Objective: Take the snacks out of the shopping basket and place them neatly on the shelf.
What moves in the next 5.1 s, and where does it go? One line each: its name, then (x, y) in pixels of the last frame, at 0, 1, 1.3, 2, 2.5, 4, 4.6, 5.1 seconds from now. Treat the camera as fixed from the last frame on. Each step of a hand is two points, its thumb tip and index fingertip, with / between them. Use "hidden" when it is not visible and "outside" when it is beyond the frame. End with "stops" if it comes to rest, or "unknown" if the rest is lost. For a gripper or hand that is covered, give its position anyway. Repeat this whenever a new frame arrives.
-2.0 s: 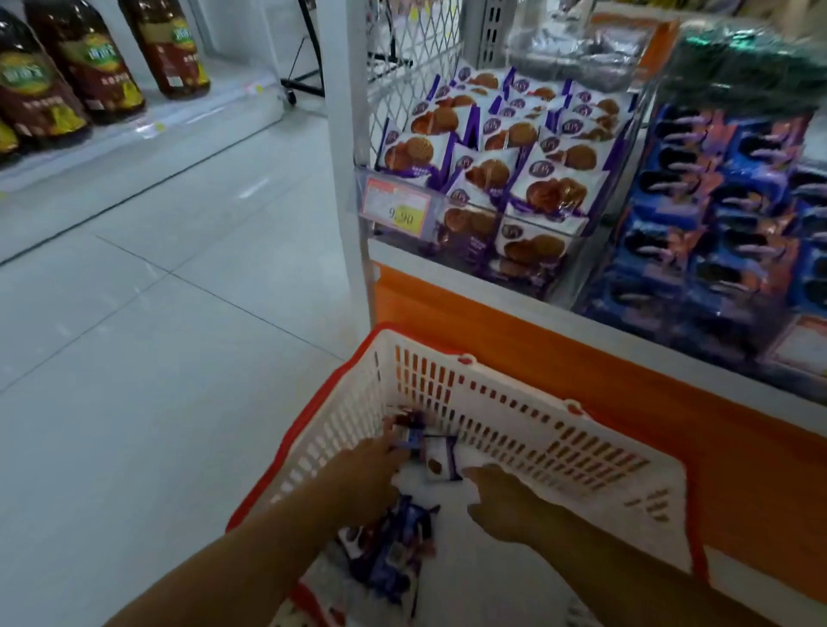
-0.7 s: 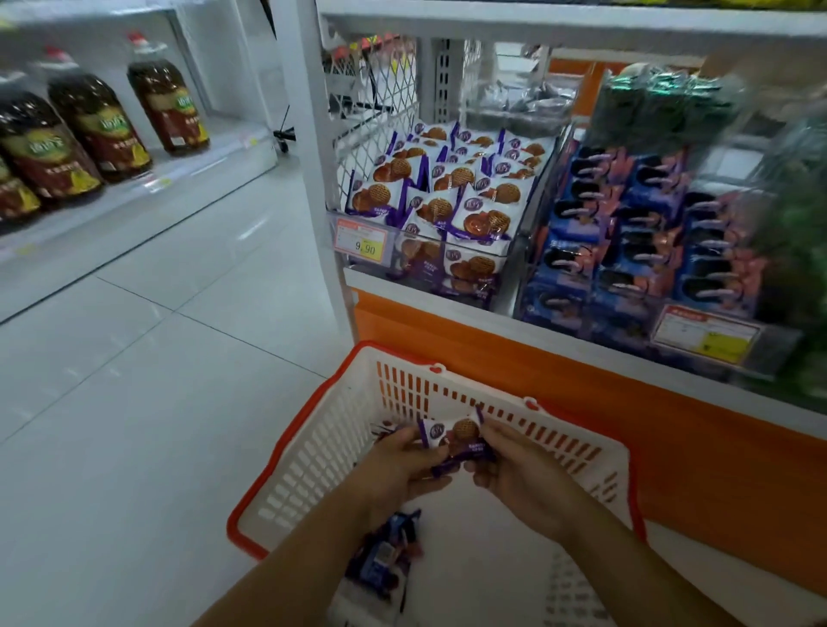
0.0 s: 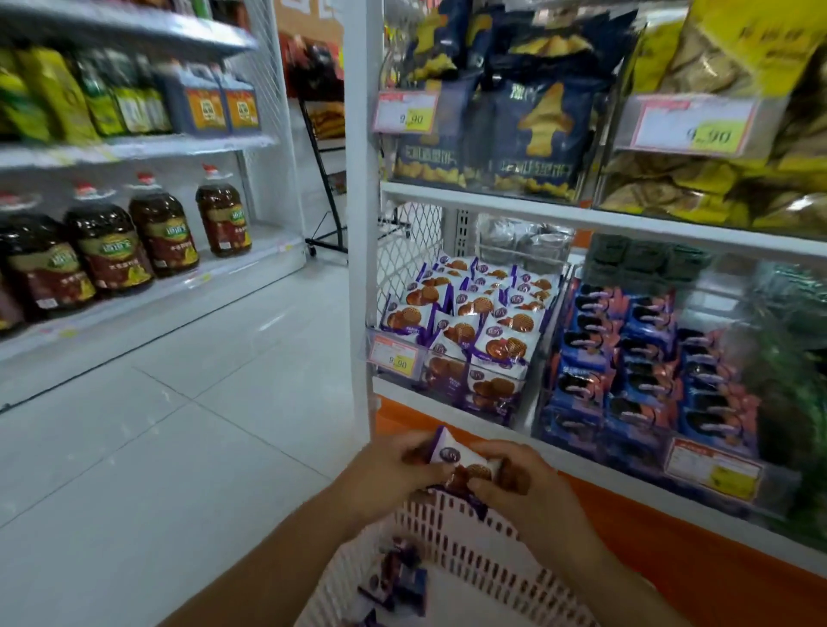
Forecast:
white and purple cookie packet: (459, 468) (450, 252) stops
blue and pink cookie packet: (405, 556) (405, 556) (405, 556) (405, 556) (415, 608) (517, 548) (649, 394) (654, 325)
left hand: (453, 447)/(461, 435) (436, 313)/(434, 280) (431, 349)/(436, 316) (376, 617)/(382, 576) (382, 619)/(383, 584) (504, 554)/(504, 535) (609, 392)/(614, 363) (630, 381)/(622, 335)
right hand: (468, 462)/(470, 430) (454, 251)/(464, 235) (467, 256)/(460, 236) (425, 621)/(413, 566) outside/(412, 604) (519, 540)/(517, 531) (654, 396)/(658, 372) (659, 334)/(662, 319)

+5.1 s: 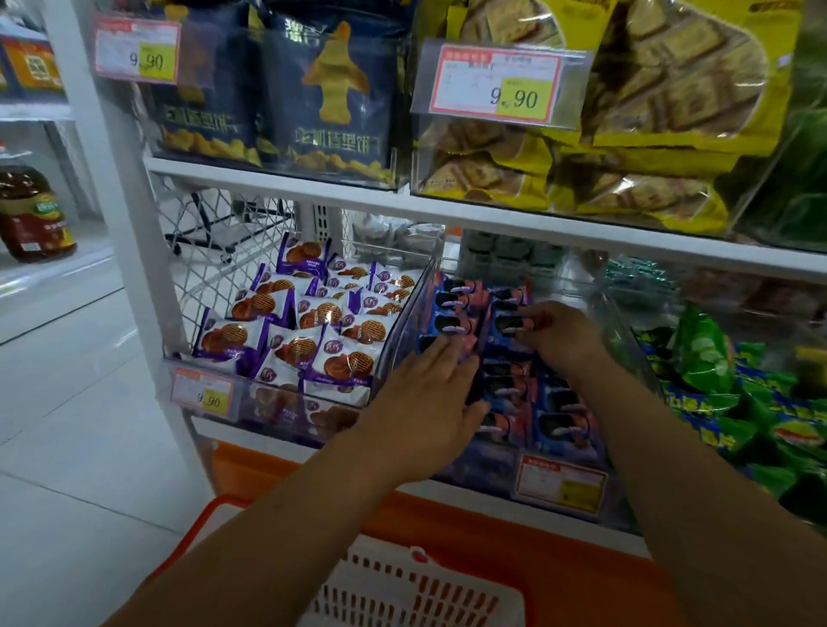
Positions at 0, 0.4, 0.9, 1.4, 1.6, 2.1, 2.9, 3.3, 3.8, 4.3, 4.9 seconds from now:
blue and pink cookie packet: outside outside outside outside outside outside (417, 477) (449, 441) (525, 332) (508, 351) hidden
left hand: (482, 399)/(476, 343) (483, 406)/(484, 358) outside outside outside (326, 613)/(336, 593) (382, 444)/(400, 458) (424, 404)/(435, 404) (437, 403)/(427, 364) (398, 443)/(402, 406) outside
right hand: (517, 334)/(521, 318) (516, 333)/(524, 308) (324, 616)/(308, 591) outside outside (341, 621)/(355, 584) (421, 477)/(430, 454) (467, 423)/(467, 423) (538, 339)/(543, 321) (532, 331)/(538, 305) outside

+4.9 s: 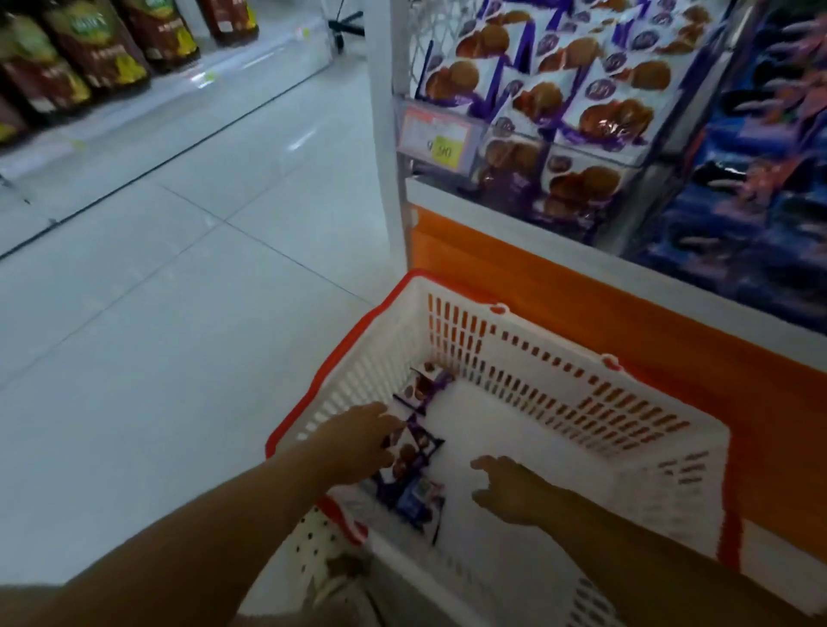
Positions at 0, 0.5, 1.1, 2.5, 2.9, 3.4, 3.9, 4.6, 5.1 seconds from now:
blue and pink cookie packet: (419, 502) (432, 487) (519, 431) outside outside outside stops
blue and pink cookie packet: hidden hidden hidden hidden hidden hidden (394, 443) (428, 408) (563, 412)
left hand: (393, 449)/(401, 428) (396, 466)/(413, 436) (536, 442)/(538, 422) (764, 154)/(750, 130) (765, 152)/(754, 133) (546, 324)/(559, 289) (374, 450)/(396, 429) (413, 431)/(416, 390) (535, 404)/(540, 387)
right hand: (464, 490)/(468, 456) (426, 497)/(437, 477) (541, 409)/(537, 409) outside outside (694, 263)/(672, 237) (435, 476)/(449, 453) (423, 421)/(440, 408) (573, 397)/(563, 385)

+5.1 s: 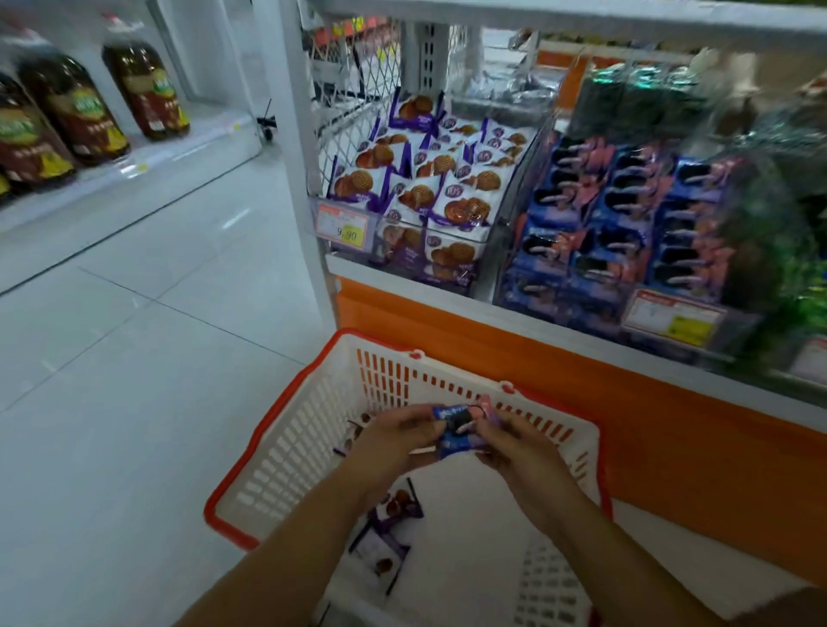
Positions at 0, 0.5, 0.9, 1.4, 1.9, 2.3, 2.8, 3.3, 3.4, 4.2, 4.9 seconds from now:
blue and pink cookie packet: (464, 427) (491, 420) (606, 286) (700, 180) (693, 192) (698, 183) stops
white and purple cookie packet: (397, 504) (397, 504) (397, 504) (397, 504) (397, 504) (397, 504) (397, 504) (390, 519) (396, 489) (436, 387) (438, 170)
left hand: (445, 425)/(450, 412) (479, 423)/(484, 407) (579, 288)/(590, 253) (525, 225)/(533, 180) (526, 225)/(533, 182) (442, 367)/(452, 333) (347, 499)/(362, 474) (355, 511)/(360, 483) (373, 500)/(370, 487) (431, 358)/(433, 353) (382, 203)/(375, 169)
right hand: (474, 415)/(468, 408) (504, 423)/(518, 386) (610, 301)/(624, 262) (696, 190)/(715, 167) (693, 199)/(697, 169) (545, 290)/(536, 273) (420, 515)/(418, 477) (388, 543)/(396, 511) (392, 515)/(403, 486) (442, 380)/(444, 361) (449, 152)/(452, 135)

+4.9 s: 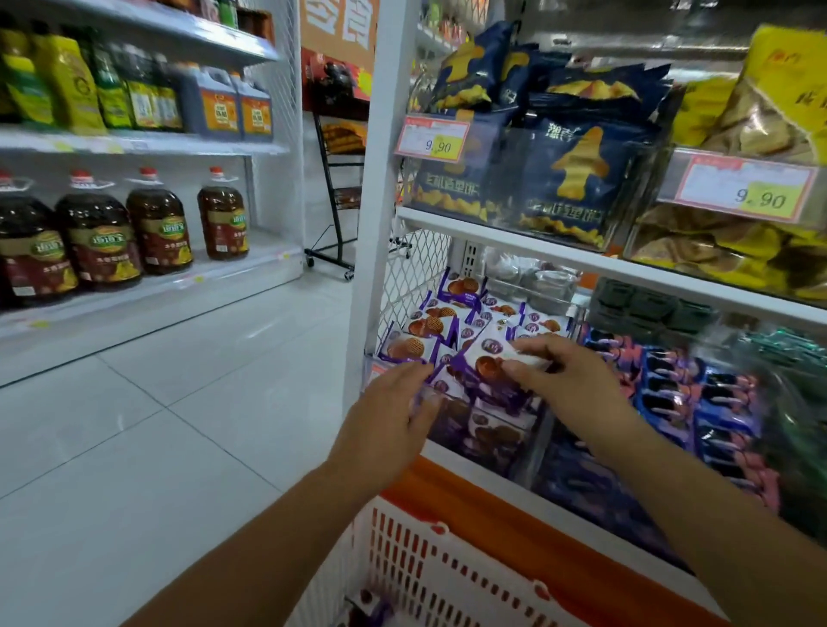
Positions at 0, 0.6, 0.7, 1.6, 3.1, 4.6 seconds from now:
white and purple cookie packet: (498, 366) (451, 289) (449, 293) (457, 300) (457, 300) hidden
white and purple cookie packet: outside outside outside outside outside (441, 290)
left hand: (441, 384)/(435, 349) (440, 357)/(438, 322) (440, 357)/(439, 321) (395, 613)/(401, 567) outside/(431, 602) (397, 368)/(405, 339)
right hand: (507, 351)/(510, 337) (454, 281)/(462, 273) (449, 285)/(457, 277) (434, 559)/(426, 536) outside/(477, 590) (449, 301)/(456, 279)

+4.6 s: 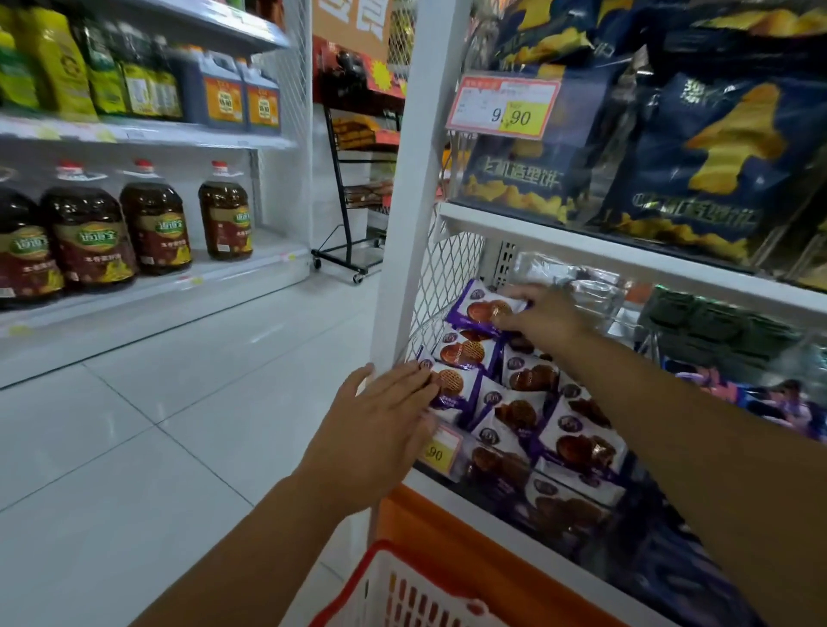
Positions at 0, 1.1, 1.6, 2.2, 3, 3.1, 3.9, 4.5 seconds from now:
white and purple cookie packet: outside outside outside outside outside outside (566, 299) (550, 312)
left hand: (435, 417)/(440, 374) outside outside outside outside outside (498, 379)/(489, 330) (493, 367)/(495, 322)
right hand: (492, 323)/(499, 295) outside outside outside outside outside (573, 306)/(577, 280) (571, 308)/(571, 281)

